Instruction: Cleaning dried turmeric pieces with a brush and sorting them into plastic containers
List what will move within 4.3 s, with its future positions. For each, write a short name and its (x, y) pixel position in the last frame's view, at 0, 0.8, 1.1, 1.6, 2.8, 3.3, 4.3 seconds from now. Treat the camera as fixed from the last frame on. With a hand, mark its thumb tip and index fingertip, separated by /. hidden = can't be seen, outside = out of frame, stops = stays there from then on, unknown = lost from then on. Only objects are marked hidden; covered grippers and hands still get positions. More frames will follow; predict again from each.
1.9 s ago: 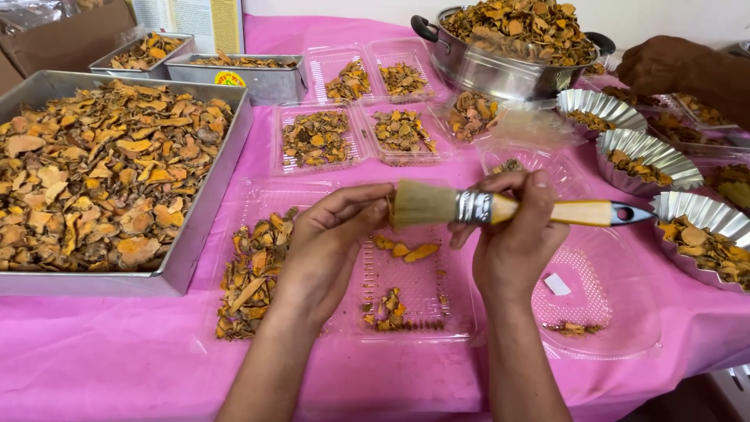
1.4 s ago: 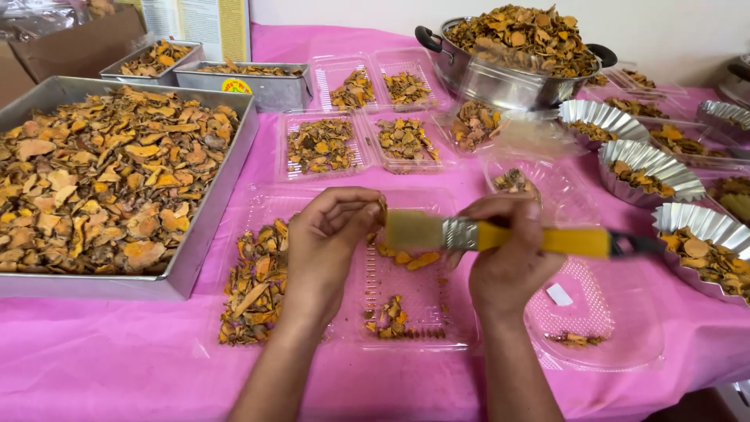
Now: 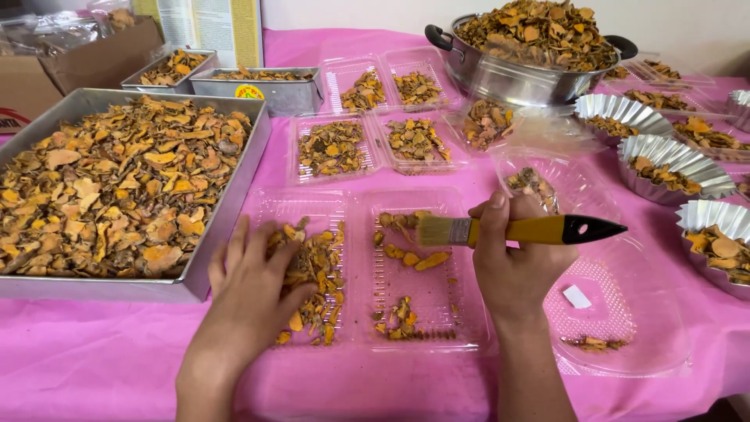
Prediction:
yellow-handled paintbrush: (516, 231) (498, 230) (480, 237) (472, 256) (468, 246) (471, 255) (477, 237)
small orange turmeric slice: hidden hidden hidden (353, 252) (352, 263) (360, 274) hidden
left hand: (313, 289)/(303, 246) (274, 269)/(266, 263) (276, 248)/(274, 234) (350, 263)/(348, 249) (349, 274)/(352, 257) (357, 282)/(368, 268) (321, 258)/(316, 225)
right hand: (501, 192)/(480, 214) (481, 199)/(471, 229) (459, 206)/(440, 226) (442, 226)/(421, 251) (466, 203)/(433, 237) (458, 215)/(435, 259) (468, 201)/(435, 238)

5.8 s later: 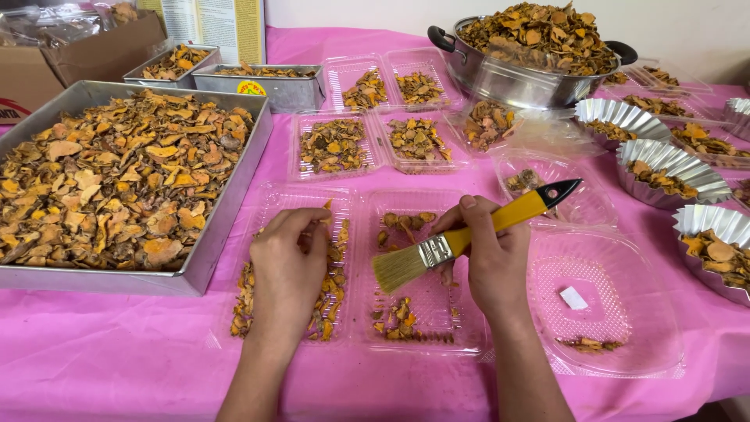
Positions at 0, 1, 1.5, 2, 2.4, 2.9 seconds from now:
yellow-handled paintbrush: (476, 232) (460, 249) (531, 236) (513, 237) (502, 243) (498, 251)
pointed orange turmeric slice: (327, 211) (372, 220) (422, 285) stops
left hand: (319, 229)/(329, 217) (364, 239)/(358, 224) (314, 252)/(323, 236) (281, 326)/(267, 285) (285, 300)/(294, 300) (362, 278)/(363, 260)
right hand: (470, 198)/(440, 227) (428, 234)/(413, 247) (523, 197)/(494, 204) (501, 201)/(480, 224) (484, 207)/(452, 221) (478, 222)/(439, 241)

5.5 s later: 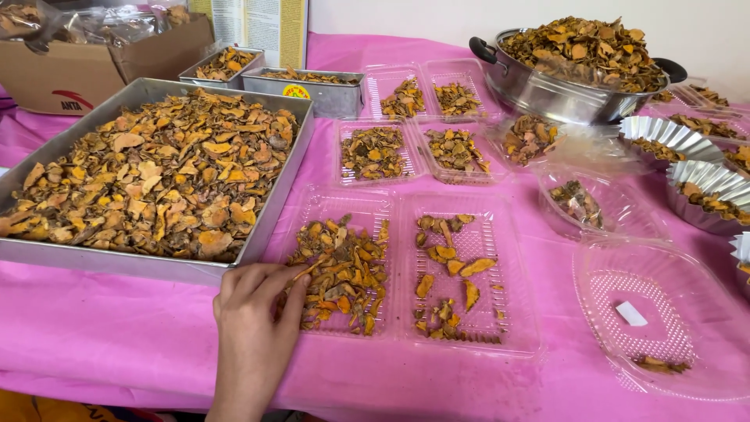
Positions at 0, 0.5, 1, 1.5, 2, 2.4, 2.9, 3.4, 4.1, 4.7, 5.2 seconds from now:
yellow-handled paintbrush: hidden hidden hidden (576, 308) (564, 301) (583, 292) (579, 289) (566, 292) (596, 299) (592, 269) (553, 276)
long orange turmeric slice: (309, 268) (353, 279) (409, 286) (437, 267) (438, 270) (440, 275) (450, 286) (448, 311) (477, 266) stops
left hand: (306, 284)/(306, 272) (352, 291)/(354, 274) (402, 297)/(414, 275) (429, 279)/(441, 263) (430, 290)/(445, 278) (423, 287)/(442, 293) (427, 292)/(445, 305) (429, 293)/(430, 315) (409, 256)/(406, 211) (352, 281)/(343, 264) (362, 258)/(362, 250)

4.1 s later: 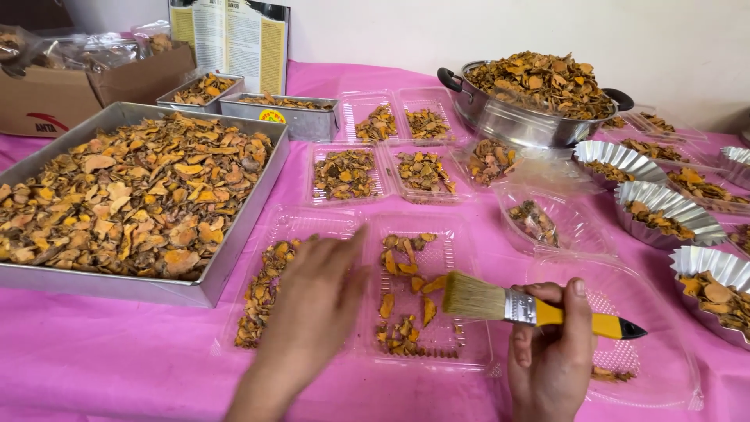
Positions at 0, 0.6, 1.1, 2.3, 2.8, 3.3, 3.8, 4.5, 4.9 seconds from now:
yellow-handled paintbrush: (545, 313) (541, 284) (504, 292) (496, 320) (495, 333) (501, 341) (524, 341) (525, 325) (523, 328)
dark turmeric chunk: hidden hidden hidden (383, 284) (402, 303) (396, 305) (408, 297) hidden hidden
left hand: (368, 274)/(366, 230) (317, 300)/(308, 283) (325, 277)/(326, 268) (376, 294)/(381, 273) (392, 308)/(398, 292) (390, 309)/(404, 297) (403, 288)/(415, 296) (340, 281)/(342, 255) (328, 267)/(340, 256)
right hand: (581, 287)/(538, 292) (578, 297)/(547, 273) (512, 303)/(504, 287) (510, 357)/(483, 340) (544, 349)/(504, 338) (561, 354)/(514, 347) (588, 349)/(546, 348) (589, 332)/(539, 328) (587, 333)/(537, 330)

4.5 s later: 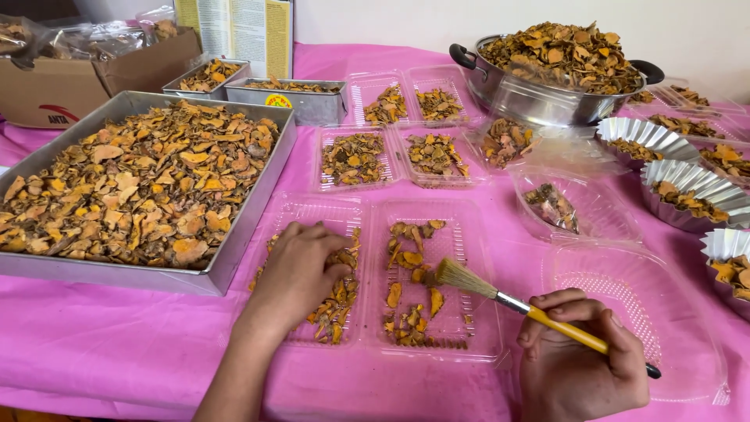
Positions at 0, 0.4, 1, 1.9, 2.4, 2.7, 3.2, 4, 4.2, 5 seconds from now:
yellow-handled paintbrush: (541, 316) (539, 320) (512, 304) (520, 318) (539, 295) (539, 300) (548, 316) (547, 324) stops
left hand: (349, 271)/(351, 244) (338, 257)/(348, 246) (398, 276)/(399, 260) (406, 273)/(400, 257) (409, 275)/(399, 256) (419, 275)/(418, 258) (315, 258)/(301, 234) (303, 247)/(303, 239) (309, 253)/(309, 233) (329, 269)/(336, 274)
right hand: (610, 325)/(556, 320) (608, 326)/(553, 322) (555, 305)/(509, 303) (595, 299)/(543, 310) (603, 302)/(549, 299) (604, 303)/(552, 301) (621, 324)/(555, 322) (622, 333)/(555, 329) stops

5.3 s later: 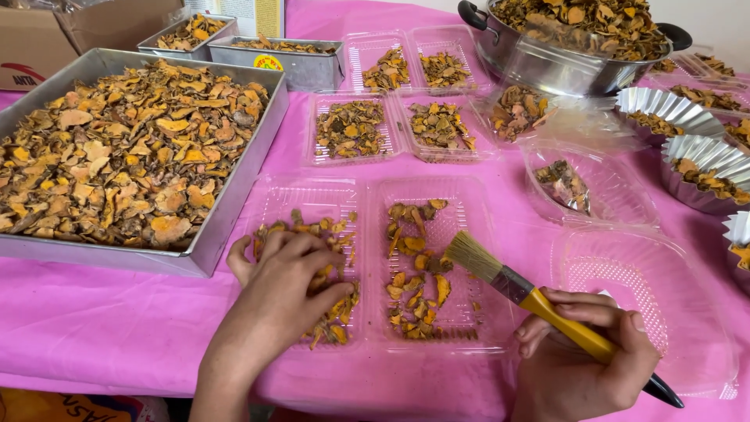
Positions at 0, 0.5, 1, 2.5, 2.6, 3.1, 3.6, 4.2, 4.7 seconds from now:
yellow-handled paintbrush: (551, 313) (539, 313) (532, 314) (534, 314) (534, 316) (534, 314) (536, 315) (523, 325) (492, 323)
thin tan turmeric slice: hidden hidden hidden hidden hidden hidden hidden (295, 248) (374, 249)
left hand: (352, 285)/(343, 271) (333, 279)/(348, 289) (358, 300)/(353, 285) (306, 259)/(298, 256) (304, 255)/(296, 251) (310, 281)/(309, 266) (299, 269)/(300, 254) (295, 246)/(295, 234) (374, 246)/(378, 232)
right hand: (632, 319)/(558, 317) (612, 315)/(544, 320) (605, 317)/(542, 319) (606, 315)/(541, 320) (606, 315)/(541, 321) (606, 315)/(540, 319) (608, 316)/(539, 319) (603, 309)/(534, 327) (552, 306)/(491, 320)

